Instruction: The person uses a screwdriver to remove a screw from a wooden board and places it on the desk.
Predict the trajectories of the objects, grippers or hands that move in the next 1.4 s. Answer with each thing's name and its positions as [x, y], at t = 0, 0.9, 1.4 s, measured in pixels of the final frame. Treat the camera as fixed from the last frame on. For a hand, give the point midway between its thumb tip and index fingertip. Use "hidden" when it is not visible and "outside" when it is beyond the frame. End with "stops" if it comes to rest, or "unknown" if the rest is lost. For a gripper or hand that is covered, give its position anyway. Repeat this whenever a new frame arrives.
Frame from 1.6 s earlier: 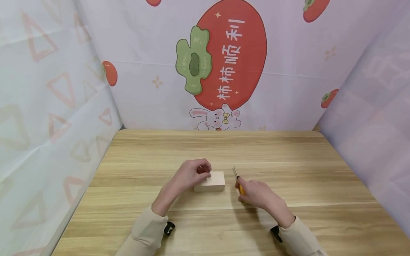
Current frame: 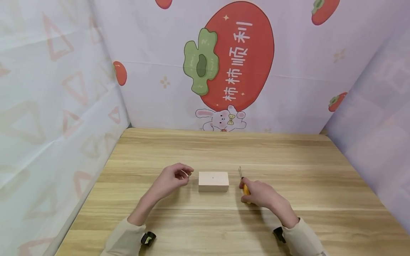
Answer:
small metal screw: [189, 177] [191, 183] [192, 186]
left hand: [190, 177] [192, 183] [193, 188]

